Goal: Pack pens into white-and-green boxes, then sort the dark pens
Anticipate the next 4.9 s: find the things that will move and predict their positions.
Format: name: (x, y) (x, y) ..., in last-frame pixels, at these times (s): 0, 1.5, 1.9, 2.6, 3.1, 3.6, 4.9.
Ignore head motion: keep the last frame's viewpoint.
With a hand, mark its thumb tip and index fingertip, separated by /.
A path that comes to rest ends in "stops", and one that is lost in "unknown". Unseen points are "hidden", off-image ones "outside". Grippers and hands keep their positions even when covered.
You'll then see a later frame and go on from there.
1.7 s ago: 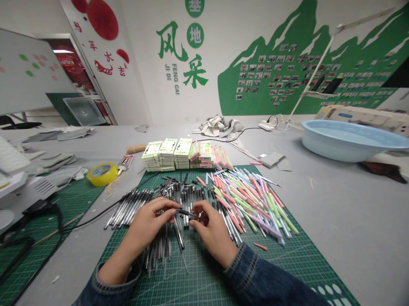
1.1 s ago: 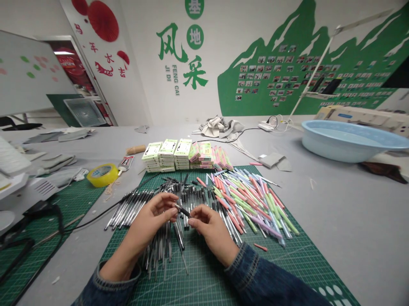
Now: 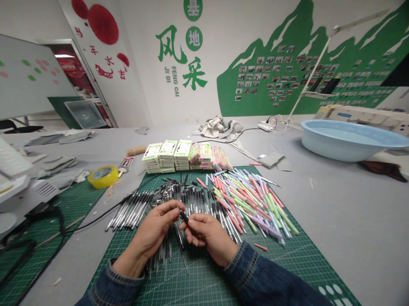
clear pen with black grip: (188, 223) (139, 212) hidden hidden hidden hidden hidden
clear pen with black grip: hidden hidden hidden (204, 209) (202, 210) (196, 221) (186, 224)
thin pen ink refill: hidden hidden hidden (158, 205) (161, 201) (150, 193) (179, 212)
left hand: (181, 210)/(184, 208) (146, 201)/(145, 202) (170, 211)/(166, 215) (166, 199)/(161, 206) (164, 199)/(162, 205) (147, 192)/(146, 191) (180, 211)/(181, 208)
right hand: (188, 219)/(183, 228) (199, 214)/(195, 212) (209, 210)/(204, 205) (204, 211)/(204, 212) (204, 211)/(204, 212) (197, 223)/(194, 225) (185, 226)/(182, 228)

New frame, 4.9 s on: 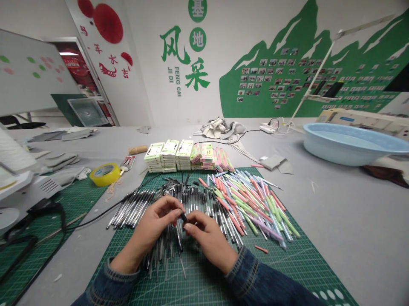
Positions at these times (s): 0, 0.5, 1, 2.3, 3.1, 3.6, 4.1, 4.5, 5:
clear pen with black grip: (188, 224) (198, 218) (197, 218) (194, 218) (191, 221) (192, 226) (192, 229) (190, 223) (140, 202)
left hand: (182, 211)/(183, 208) (146, 209)/(146, 210) (159, 202)/(161, 202) (184, 205)/(185, 202) (185, 208)/(189, 208) (185, 210)/(189, 211) (185, 211)/(188, 212) (184, 207)/(189, 202) (152, 195)/(150, 189)
right hand: (187, 226)/(183, 227) (196, 213)/(192, 215) (194, 215)/(191, 218) (189, 223)/(194, 216) (189, 219)/(189, 226) (192, 216)/(184, 229) (190, 220)/(183, 229) (191, 217)/(186, 224) (197, 211)/(194, 212)

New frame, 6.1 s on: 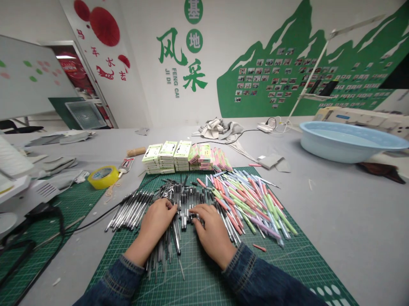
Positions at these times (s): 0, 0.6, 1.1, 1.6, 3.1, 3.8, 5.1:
clear pen with black grip: hidden (203, 220) (200, 223) (195, 218) (197, 217) (197, 216) (194, 218)
left hand: (175, 205)/(172, 210) (184, 217)/(182, 222) (170, 201)/(166, 207) (159, 191)/(159, 192) (150, 205)/(152, 206) (153, 208)/(153, 209) (179, 209)/(180, 205)
right hand: (197, 219)/(189, 213) (202, 205)/(199, 204) (195, 214)/(190, 211) (190, 221)/(186, 215) stops

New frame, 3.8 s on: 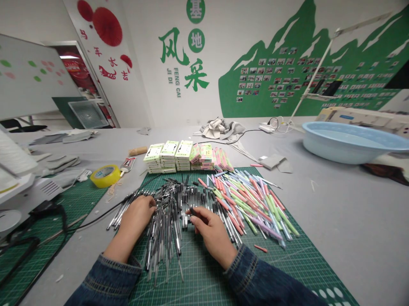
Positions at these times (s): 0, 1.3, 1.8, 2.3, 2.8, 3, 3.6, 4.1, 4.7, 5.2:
clear pen with black grip: (198, 216) (195, 218) (193, 219) (192, 223) (192, 223) (192, 225) (191, 224) (190, 231) (191, 230) (193, 233)
small silver pen tip: hidden (180, 207) (182, 214) (182, 216) hidden hidden hidden hidden hidden hidden
left hand: (154, 207)/(154, 208) (180, 208)/(181, 204) (181, 214)/(182, 213) (180, 215)/(182, 215) (183, 214)/(184, 213) (182, 215)/(184, 215) (184, 213)/(183, 213) (182, 218)/(184, 218) (183, 214)/(183, 215) (186, 219)/(186, 216)
right hand: (192, 217)/(187, 213) (191, 219)/(185, 214) (191, 220)/(191, 227) (190, 220)/(186, 231) (189, 219)/(187, 226) (185, 228)/(190, 225) (188, 220)/(187, 228) (188, 224)/(182, 236) (187, 223)/(183, 232) (189, 220)/(183, 231)

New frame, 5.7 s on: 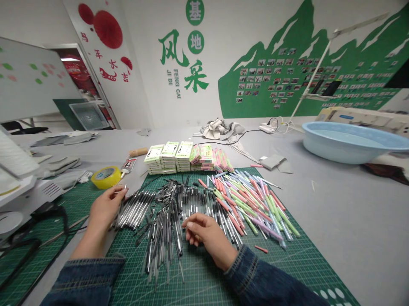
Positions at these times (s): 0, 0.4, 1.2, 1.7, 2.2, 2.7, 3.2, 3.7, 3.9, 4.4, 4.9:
clear pen with black grip: (148, 219) (125, 211) hidden hidden hidden hidden hidden hidden hidden hidden hidden
clear pen with black grip: hidden hidden hidden hidden hidden (204, 212) (199, 221) (199, 221) (199, 221) (192, 220) (198, 216)
thin pen ink refill: hidden hidden hidden hidden (173, 206) (163, 200) (154, 198) (153, 194) (152, 194) (183, 205) hidden
right hand: (187, 223)/(184, 227) (191, 220)/(189, 222) (196, 219)/(192, 219) (198, 221)/(192, 220) (202, 217)/(200, 213) (207, 214)/(205, 215) (199, 221)/(196, 222) (200, 221)/(197, 222) (200, 221)/(197, 222) (196, 228)/(193, 223) (191, 216)/(189, 216)

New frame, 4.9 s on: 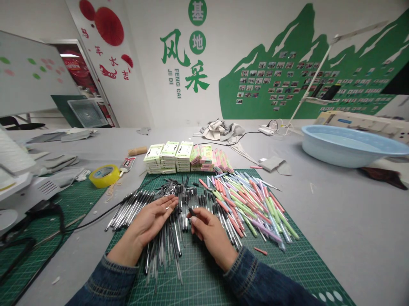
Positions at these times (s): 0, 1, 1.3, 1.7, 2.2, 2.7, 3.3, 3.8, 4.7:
clear pen with black grip: (198, 217) (196, 218) (195, 221) (193, 223) (191, 226) (191, 229) (190, 231) (139, 199) hidden
small silver pen tip: (168, 208) (181, 208) (182, 212) hidden hidden hidden hidden hidden hidden
left hand: (169, 211)/(172, 196) (180, 209)/(182, 206) (183, 215)/(185, 212) (181, 216)/(183, 214) (180, 218)/(183, 216) (180, 219)/(184, 218) (181, 219)/(183, 219) (148, 188)/(148, 191) (168, 201)/(168, 203)
right hand: (191, 217)/(189, 217) (194, 220)/(188, 217) (194, 225)/(193, 216) (188, 225)/(190, 223) (187, 225)/(189, 230) (188, 223)/(187, 229) (188, 224)/(184, 235) (197, 212)/(195, 215) (206, 216)/(198, 209)

